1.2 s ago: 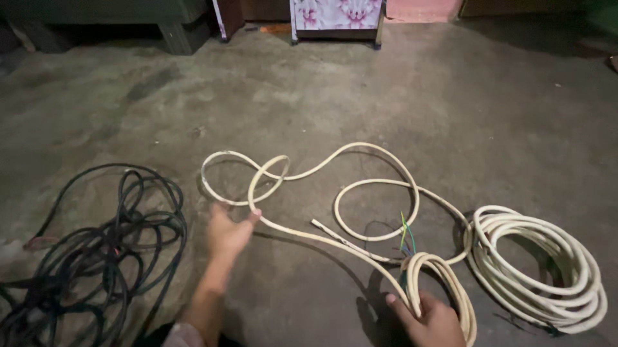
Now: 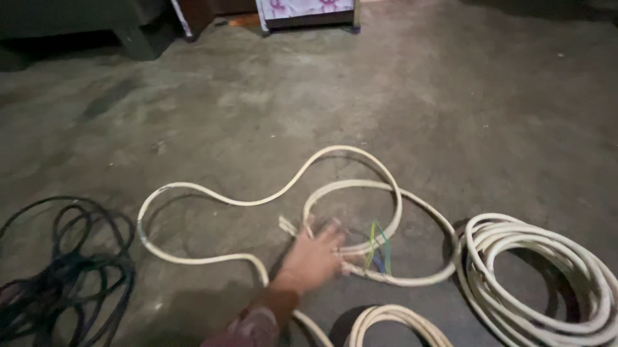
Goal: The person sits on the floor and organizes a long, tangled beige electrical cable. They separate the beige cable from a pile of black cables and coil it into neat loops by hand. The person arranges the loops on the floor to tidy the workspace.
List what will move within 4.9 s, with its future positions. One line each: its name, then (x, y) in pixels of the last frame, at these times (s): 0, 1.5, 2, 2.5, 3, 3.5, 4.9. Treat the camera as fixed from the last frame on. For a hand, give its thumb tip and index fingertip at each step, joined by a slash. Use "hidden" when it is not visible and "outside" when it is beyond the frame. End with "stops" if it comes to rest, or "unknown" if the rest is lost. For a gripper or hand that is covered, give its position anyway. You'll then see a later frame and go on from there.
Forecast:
long beige electrical cable: (301, 316) (322, 263) (329, 256) (325, 271) (332, 278) (336, 279) (326, 297)
left hand: (333, 272)/(343, 260) (265, 259)/(258, 254) (362, 320)/(363, 319) (368, 322)/(368, 318) (368, 318)/(369, 323) (368, 319)/(367, 320) (293, 259)/(286, 265)
right hand: (383, 339)/(392, 332) (394, 341)/(404, 328) outside/(395, 338) outside (394, 339)/outside outside outside

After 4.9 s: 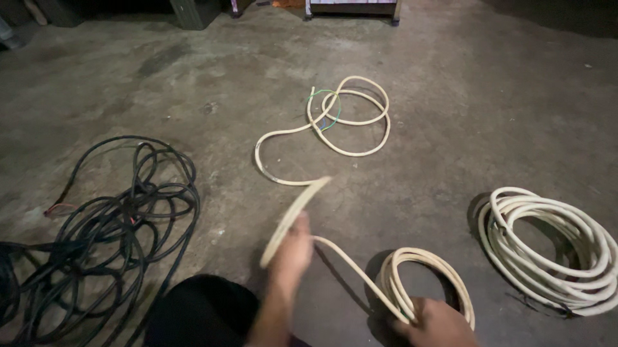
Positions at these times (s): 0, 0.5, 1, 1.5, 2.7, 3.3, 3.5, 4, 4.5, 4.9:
long beige electrical cable: (333, 247) (322, 245) (329, 224) (328, 222) (294, 291) (299, 262) (296, 263) (311, 312) (270, 285) (277, 286)
left hand: (303, 210)/(293, 217) (266, 215)/(257, 231) (264, 200)/(262, 211) (230, 204)/(255, 225) (261, 210)/(282, 231) (220, 202)/(266, 199) (199, 199)/(264, 187) (218, 182)/(283, 148) (397, 276)/(387, 262) (391, 303)/(377, 299)
right hand: (396, 326)/(409, 320) (414, 305)/(431, 305) (412, 299)/(424, 299) (411, 303)/(419, 304) (416, 296)/(440, 310) (414, 298)/(429, 309) (404, 303)/(419, 305) (393, 323)/(397, 296) (392, 314)/(411, 309) (388, 313)/(408, 301)

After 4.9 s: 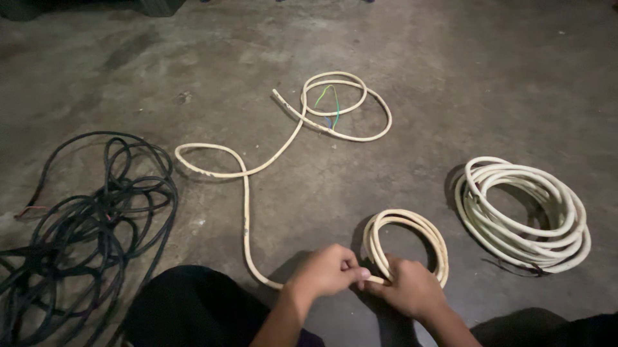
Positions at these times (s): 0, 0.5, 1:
long beige electrical cable: (254, 270) (305, 282) (255, 248)
left hand: (367, 276)/(354, 274) (238, 192)/(307, 177) (318, 198)/(377, 244)
right hand: (363, 286)/(384, 273) (357, 288)/(381, 277) (377, 258)/(388, 247)

